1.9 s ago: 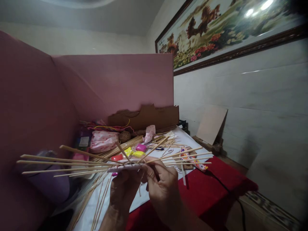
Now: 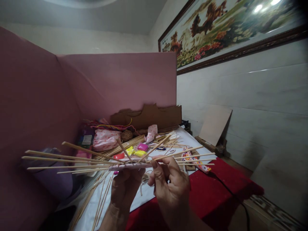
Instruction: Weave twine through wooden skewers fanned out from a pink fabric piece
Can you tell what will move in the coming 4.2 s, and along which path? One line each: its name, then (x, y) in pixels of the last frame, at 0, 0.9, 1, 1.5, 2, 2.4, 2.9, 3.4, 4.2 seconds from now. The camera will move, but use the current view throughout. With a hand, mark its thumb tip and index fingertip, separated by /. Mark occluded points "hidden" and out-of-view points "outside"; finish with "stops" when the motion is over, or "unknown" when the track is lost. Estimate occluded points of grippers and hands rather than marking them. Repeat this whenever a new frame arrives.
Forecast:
twine strand: (145, 177) (147, 178) (146, 178) (146, 178) (145, 178) (145, 179) (146, 178) (157, 171) (153, 177)
left hand: (128, 170)/(126, 162) (131, 170)/(127, 163) (132, 170)/(129, 164) (133, 170)/(132, 164) (136, 171)/(137, 164) (138, 171)/(137, 167) (134, 168)/(131, 162) (133, 162)/(130, 156) (126, 164)/(126, 156)
right hand: (155, 164)/(152, 163) (158, 176)/(157, 165) (157, 172)/(154, 163) (157, 165)/(155, 164) (154, 175)/(155, 161) (154, 170)/(150, 163) (154, 178)/(151, 166) (159, 172)/(161, 167) (155, 175)/(154, 184)

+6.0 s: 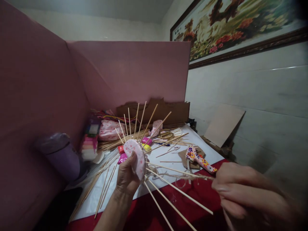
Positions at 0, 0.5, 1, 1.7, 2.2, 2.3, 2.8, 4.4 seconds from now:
twine strand: hidden (179, 178) (178, 179) (156, 181) (154, 196) (154, 196) (165, 198) (158, 203)
left hand: (137, 153)/(138, 150) (134, 152)/(133, 147) (132, 152)/(131, 148) (136, 152)/(139, 151) (139, 153)/(145, 151) (139, 153)/(144, 152) (142, 158)/(141, 154) (137, 151)/(139, 147)

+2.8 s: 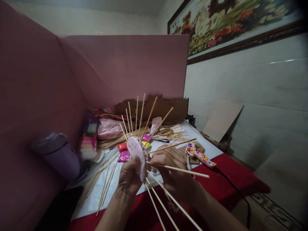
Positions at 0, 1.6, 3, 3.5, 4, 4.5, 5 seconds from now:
pink fabric piece with fanned wooden skewers: (138, 156) (137, 156) (135, 146) stops
twine strand: (166, 194) (159, 200) hidden hidden (175, 181) (182, 185) (186, 186)
left hand: (141, 155)/(141, 152) (137, 149)/(138, 144) (144, 150)/(139, 143) (145, 150)/(141, 144) (144, 150)/(139, 143) (141, 151)/(138, 144) (136, 149)/(135, 145)
right hand: (156, 167)/(151, 168) (149, 158)/(142, 158) unknown

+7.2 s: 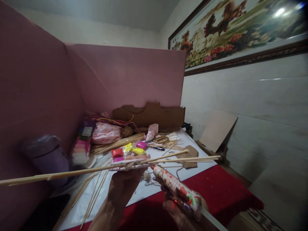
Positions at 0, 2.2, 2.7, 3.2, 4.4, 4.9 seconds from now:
pink fabric piece with fanned wooden skewers: (129, 165) (128, 170) (125, 162) (134, 168) (140, 165) (136, 163)
twine strand: (156, 181) (179, 188) (173, 192) (177, 201) stops
floral hot glue gun: (176, 187) hidden hidden (170, 155) (159, 147) (170, 159)
left hand: (136, 170)/(131, 161) (122, 169)/(125, 168) (129, 167)/(123, 159) (133, 171)/(136, 167) (139, 168)/(140, 160) (136, 161)/(136, 157)

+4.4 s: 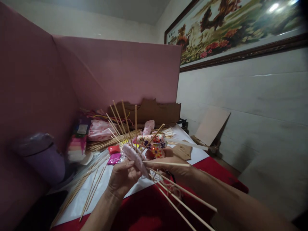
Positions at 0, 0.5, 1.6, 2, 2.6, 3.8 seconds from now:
floral hot glue gun: (153, 142) (163, 152) (163, 155) (163, 157) (176, 145) (196, 151)
left hand: (135, 163)/(136, 154) (132, 156)/(132, 153) (132, 157)/(134, 154) (130, 160)/(132, 154) stops
right hand: (146, 163)/(146, 164) (159, 163)/(163, 175) unknown

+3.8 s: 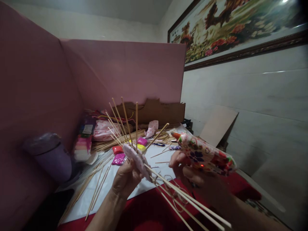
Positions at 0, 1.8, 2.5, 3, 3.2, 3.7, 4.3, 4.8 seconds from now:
pink fabric piece with fanned wooden skewers: (136, 160) (139, 162) (139, 161) (137, 159) (135, 159) (134, 159) (135, 159) (132, 154)
twine strand: (176, 192) (178, 197) (179, 196) (178, 194) (176, 191) (175, 190) (177, 193) (175, 185)
floral hot glue gun: (205, 154) (172, 165) (176, 160) (178, 156) (201, 140) (191, 149) (196, 152) (196, 152)
left hand: (136, 160)/(139, 155) (138, 160)/(143, 152) (140, 161)/(142, 157) (136, 158)/(137, 151) (134, 158)/(135, 153) (133, 157)/(133, 151) (134, 157)/(135, 154) (134, 155)/(131, 151)
right hand: (180, 168)/(173, 167) (175, 183)/(175, 184) unknown

